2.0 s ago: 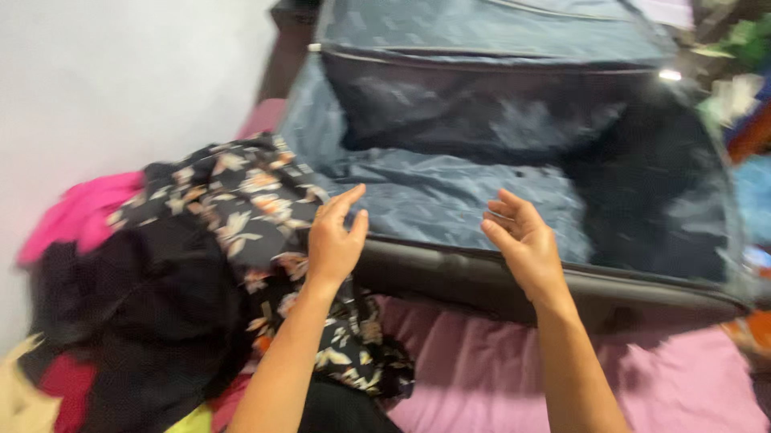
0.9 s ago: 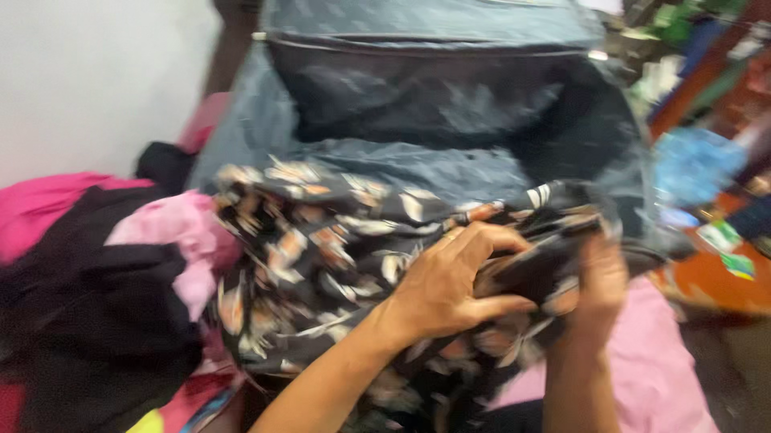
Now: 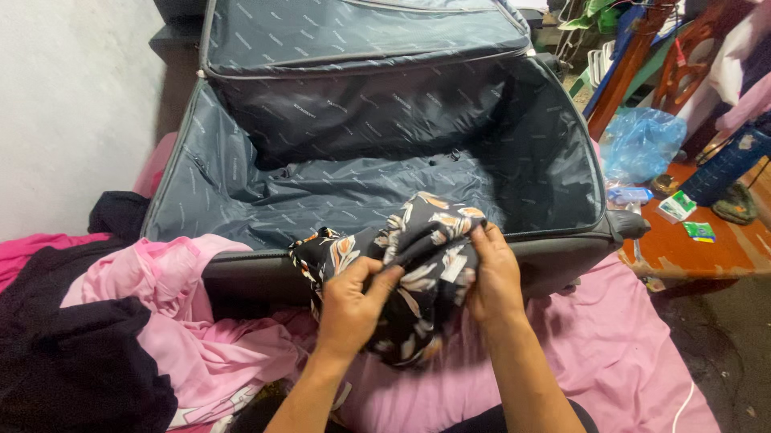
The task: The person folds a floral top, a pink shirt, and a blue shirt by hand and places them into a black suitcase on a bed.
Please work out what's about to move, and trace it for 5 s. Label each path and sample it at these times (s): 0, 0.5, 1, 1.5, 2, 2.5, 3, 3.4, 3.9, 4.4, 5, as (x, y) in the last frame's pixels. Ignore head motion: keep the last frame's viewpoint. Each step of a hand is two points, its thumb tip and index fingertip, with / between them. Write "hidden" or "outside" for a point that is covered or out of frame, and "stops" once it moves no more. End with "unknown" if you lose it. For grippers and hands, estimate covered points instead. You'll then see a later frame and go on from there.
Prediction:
black floral top: (410, 267) (377, 277) (421, 281) (411, 279) (410, 278) (405, 294) (414, 292) (447, 295) (426, 270) (436, 255) (473, 251)
left hand: (397, 271)/(391, 274) (353, 234)/(376, 245) (366, 237)/(357, 245) (386, 261)/(380, 234) (374, 277)/(387, 222) (394, 266)/(394, 236) (402, 260)/(404, 218) (374, 223)/(391, 194) (384, 213)/(420, 222) (358, 226)/(363, 217) (407, 268)/(421, 240)
right hand: (478, 226)/(470, 219) (416, 276)/(420, 255) (517, 217)/(503, 213) (491, 233)/(479, 229) (451, 262)/(451, 232) (435, 259)/(438, 232) (458, 281)/(468, 258) (528, 265)/(513, 248) (494, 263)/(533, 204) (592, 204)/(568, 201) (706, 191)/(650, 170)

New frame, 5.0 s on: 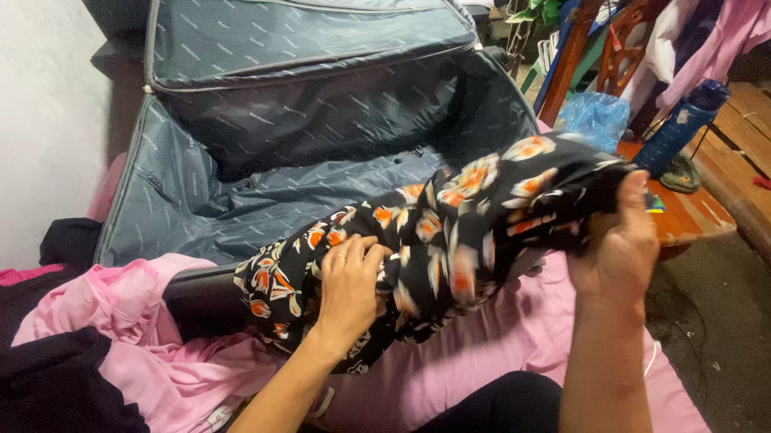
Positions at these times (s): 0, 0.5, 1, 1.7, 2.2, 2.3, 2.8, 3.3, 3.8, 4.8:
black floral top: (434, 247) (431, 311) (398, 278) (378, 286) (393, 311) (386, 304) (358, 308) (361, 256) (343, 243) (355, 195)
left hand: (375, 269)/(386, 240) (367, 248)/(385, 232) (253, 206)/(236, 183) (156, 184)/(198, 172) (184, 295)/(190, 285) (118, 196)/(147, 201) (283, 274)/(294, 265) (265, 250)/(276, 252) (147, 196)/(178, 204) (63, 74)/(72, 60)
right hand: (639, 171)/(590, 156) (546, 194)/(520, 203) (626, 176)/(587, 173) (603, 170)/(576, 183) (632, 166)/(606, 182) (662, 138)/(633, 141) (461, 238)/(464, 214) (479, 212)/(482, 181) (547, 155)/(550, 143) (625, 80)/(628, 37)

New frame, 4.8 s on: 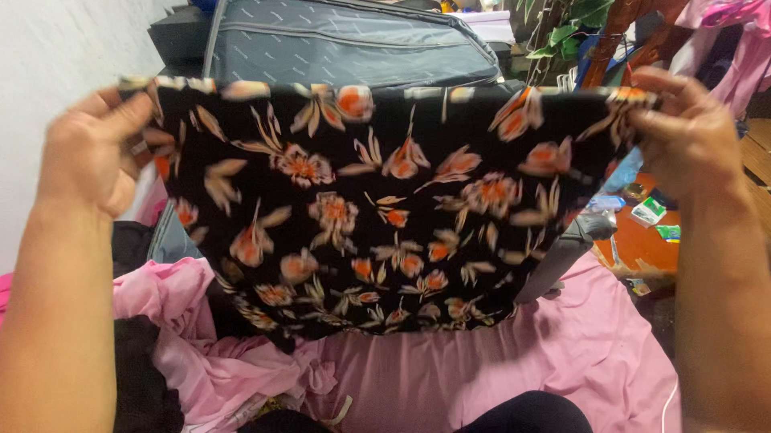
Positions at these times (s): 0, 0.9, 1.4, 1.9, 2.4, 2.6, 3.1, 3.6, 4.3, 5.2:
black floral top: (379, 207) (407, 212) (396, 223) (423, 297) (401, 315) (393, 318) (402, 319) (437, 268) (422, 263) (432, 276)
left hand: (143, 96)/(150, 84) (151, 108)/(153, 121) (117, 114)/(124, 136) (206, 144)/(253, 149) (416, 175)/(436, 198) (430, 187)/(439, 203) (437, 200)/(409, 176) (355, 263)/(365, 248) (320, 218)/(309, 207) (418, 256)/(414, 215)
right hand: (631, 110)/(634, 72) (727, 132)/(719, 115) (729, 143)/(745, 134) (562, 180)/(592, 152) (437, 218)/(476, 160) (438, 223)/(482, 128) (443, 206)/(437, 183) (531, 156)/(532, 155) (565, 150)/(566, 144) (527, 156)/(516, 154)

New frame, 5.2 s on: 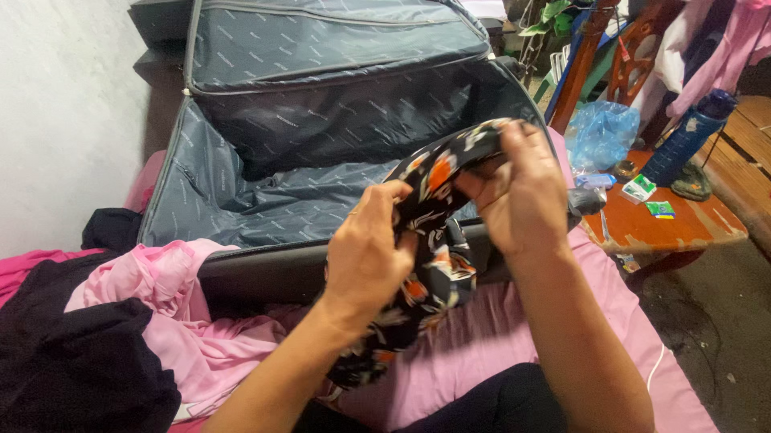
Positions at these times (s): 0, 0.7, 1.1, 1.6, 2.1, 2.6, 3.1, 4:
black floral top: (422, 253) (358, 166) (365, 156) (383, 189) (355, 259) (386, 197) (368, 252) (379, 214)
left hand: (408, 234)/(402, 191) (156, 122)/(159, 105) (126, 109)/(152, 106) (243, 199)/(255, 200) (251, 224)/(233, 202) (236, 208)/(253, 209) (236, 216)/(301, 225) (198, 152)/(226, 148)
right hand: (514, 128)/(504, 127) (618, 124)/(629, 84) (683, 104)/(708, 45) (524, 78)/(525, 44) (474, 226)/(478, 220) (541, 114)/(499, 122) (484, 159)/(473, 165) (641, 98)/(620, 100)

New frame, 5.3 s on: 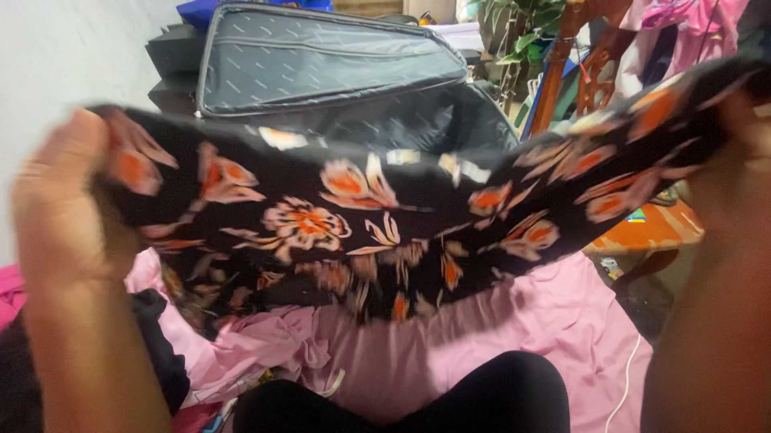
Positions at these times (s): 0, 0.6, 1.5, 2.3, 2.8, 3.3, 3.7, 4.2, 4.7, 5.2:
black floral top: (385, 216) (362, 257) (391, 268) (386, 310) (414, 270) (419, 257) (384, 254) (384, 81) (374, 276) (391, 282)
left hand: (91, 123)/(105, 128) (178, 206)/(192, 200) (170, 225)/(183, 209) (397, 184)/(416, 176) (413, 275)/(415, 251) (338, 285)/(349, 273) (293, 273)/(288, 236) outside (316, 359)/(308, 337) (380, 268)/(375, 257)
right hand: (725, 94)/(719, 95) (609, 176)/(599, 182) (580, 192)/(579, 188) (405, 198)/(407, 155) (428, 185)/(424, 190) (498, 161)/(495, 154) (528, 183)/(519, 180) outside (483, 290)/(476, 285) (437, 332)/(436, 327)

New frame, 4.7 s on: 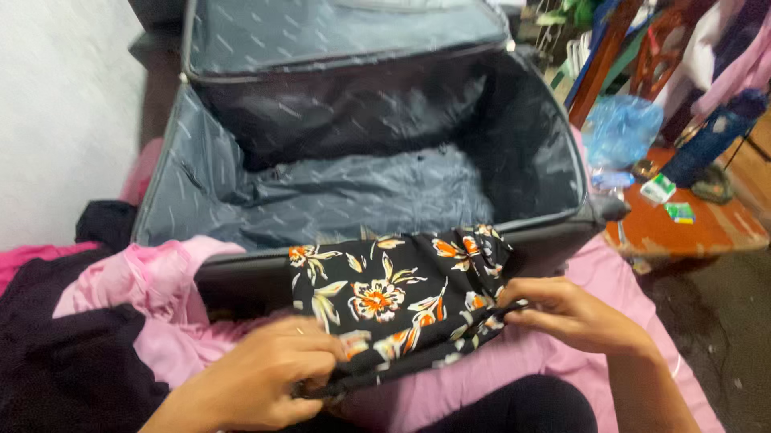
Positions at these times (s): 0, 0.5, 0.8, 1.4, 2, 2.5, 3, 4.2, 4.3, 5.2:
black floral top: (392, 301) (407, 300) (402, 278) (406, 294) (406, 296) (395, 292) (392, 292) (395, 304) (396, 308) (398, 280)
left hand: (324, 399)/(316, 374) (397, 287)/(391, 274) (434, 278)/(435, 261) (463, 263)/(454, 237) (429, 262)/(429, 236) (416, 247)/(405, 208) (448, 237)/(456, 201) (439, 219)/(441, 205) (435, 220)/(436, 206) (402, 342)/(404, 315)
right hand: (513, 319)/(504, 312) (456, 357)/(454, 350) (496, 257)/(500, 261) (504, 254)/(497, 250) (495, 239)/(499, 231) (417, 263)/(408, 249) (418, 287)/(416, 276) (443, 260)/(433, 260) (454, 257)/(445, 254) (440, 301)/(461, 285)

